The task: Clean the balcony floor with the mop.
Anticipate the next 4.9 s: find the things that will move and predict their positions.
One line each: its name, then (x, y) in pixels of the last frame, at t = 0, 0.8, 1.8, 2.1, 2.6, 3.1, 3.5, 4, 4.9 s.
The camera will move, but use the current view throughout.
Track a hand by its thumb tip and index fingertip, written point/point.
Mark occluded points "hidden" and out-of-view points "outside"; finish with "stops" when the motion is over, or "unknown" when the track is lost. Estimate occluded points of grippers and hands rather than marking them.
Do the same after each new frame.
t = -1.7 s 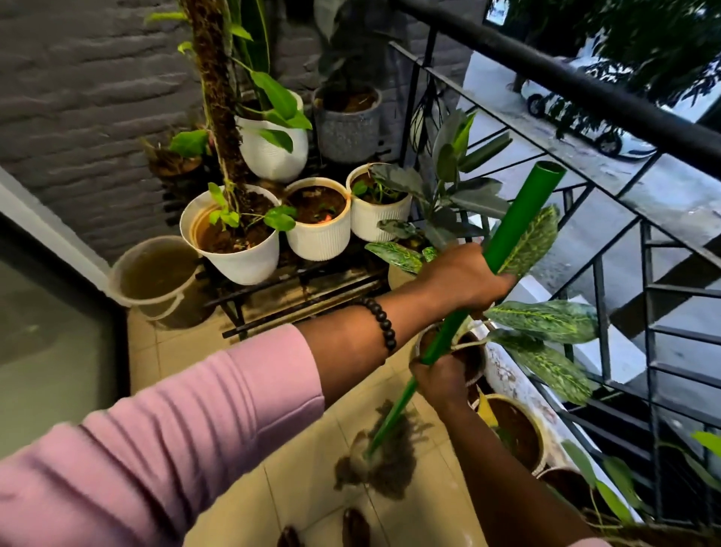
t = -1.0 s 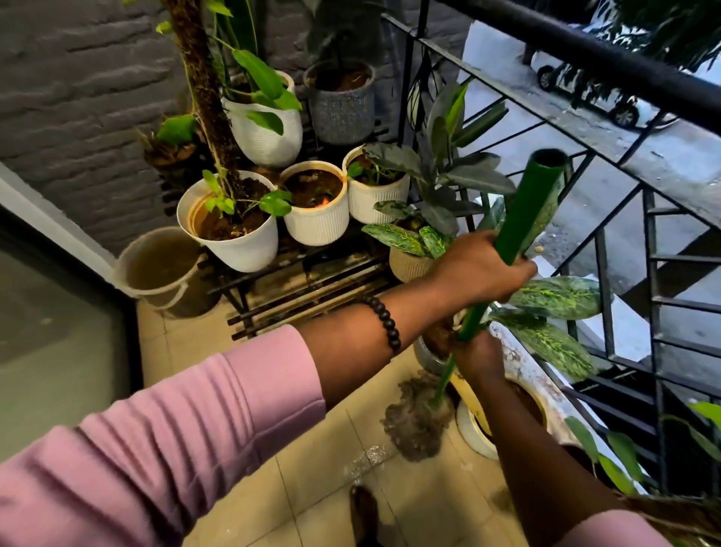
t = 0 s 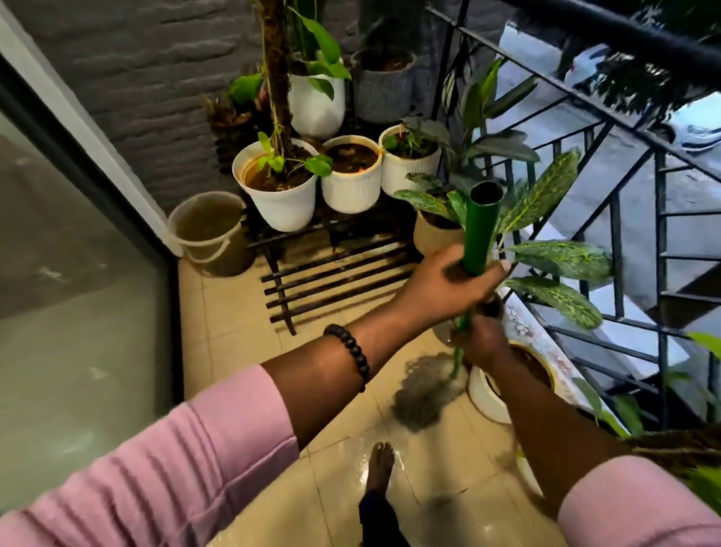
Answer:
string mop with green handle: (463, 323) (540, 394) (537, 423) (618, 444) (617, 517) (650, 505) (637, 537) outside outside
left hand: (500, 264)/(473, 291) (581, 322)/(570, 364) (647, 339)/(636, 372) outside outside/(706, 449) outside (716, 459)/(706, 501) outside outside
right hand: (452, 338)/(455, 332) (520, 405)/(524, 405) (498, 415)/(507, 418) (572, 430)/(580, 431) (568, 506)/(576, 502) (594, 483)/(608, 498) (589, 528)/(596, 538) outside outside

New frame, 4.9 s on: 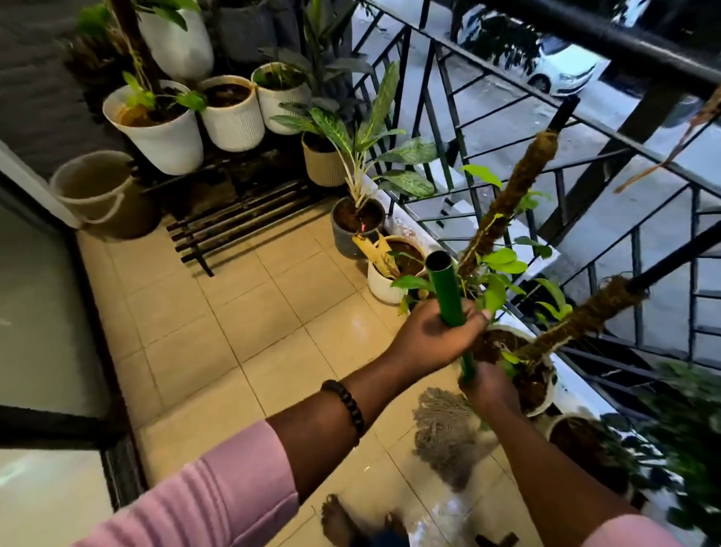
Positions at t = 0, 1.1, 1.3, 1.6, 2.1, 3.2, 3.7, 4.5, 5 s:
string mop with green handle: (466, 368) (514, 380) (500, 387) (555, 463) (556, 451) (436, 511) (394, 515) outside outside
left hand: (477, 313)/(455, 339) (533, 323)/(521, 353) (505, 309)/(508, 336) (567, 388)/(568, 418) (582, 378)/(591, 409) (469, 449)/(449, 485) (426, 440)/(409, 463) outside outside
right hand: (463, 377)/(462, 380) (502, 384)/(498, 379) (489, 394)/(487, 387) (545, 473)/(542, 470) (528, 454)/(535, 448) (430, 503)/(439, 494) (394, 510)/(406, 501) outside outside

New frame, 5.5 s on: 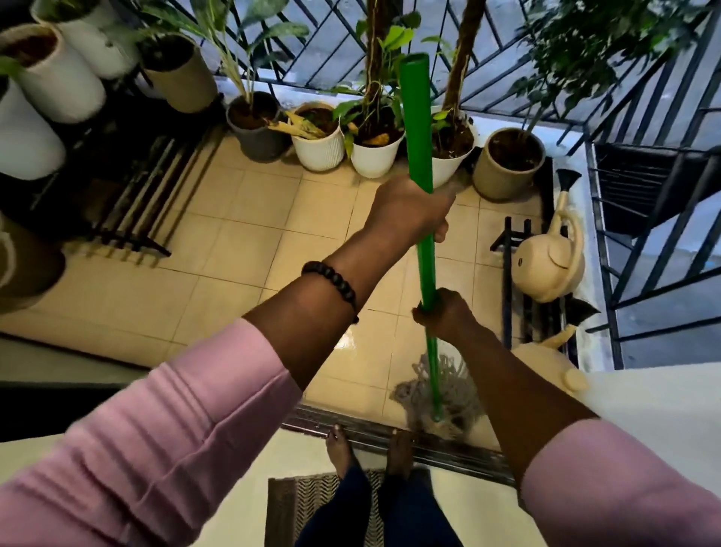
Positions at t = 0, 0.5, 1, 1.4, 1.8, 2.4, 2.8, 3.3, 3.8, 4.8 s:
string mop with green handle: (428, 298) (372, 288) (412, 292) (338, 254) (299, 265) (257, 175) (155, 142) (153, 138) (148, 91) (78, 83)
left hand: (447, 190)/(440, 203) (390, 173)/(389, 183) (380, 219)/(390, 239) (301, 175)/(313, 190) (226, 187)/(237, 208) (192, 119)/(207, 133) (90, 61)/(108, 86) (51, 49)/(65, 54) (69, 32)/(89, 41) outside
right hand: (413, 309)/(425, 304) (357, 304)/(368, 302) (408, 307)/(411, 301) (337, 270)/(340, 261) (309, 282)/(312, 277) (277, 197)/(279, 196) (178, 171)/(179, 169) (180, 175)/(185, 173) (177, 127)/(178, 127) (114, 126)/(117, 125)

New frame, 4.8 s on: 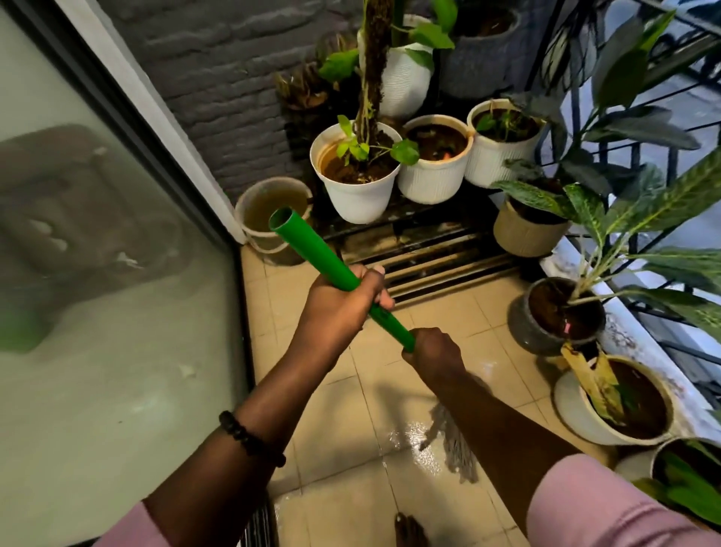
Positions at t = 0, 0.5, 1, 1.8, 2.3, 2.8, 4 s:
string mop with green handle: (407, 341) (279, 317) (200, 353) (188, 262) (194, 216) (211, 157) (159, 64)
left hand: (378, 269)/(385, 300) (267, 231)/(271, 258) (174, 253)/(183, 273) (160, 170)/(154, 190) (167, 120)/(172, 137) (196, 75)/(198, 96) outside
right hand: (402, 350)/(408, 343) (279, 330)/(289, 322) (202, 378)/(218, 370) (200, 283)/(216, 281) (201, 246)/(212, 243) (219, 187)/(221, 187) (168, 102)/(182, 107)

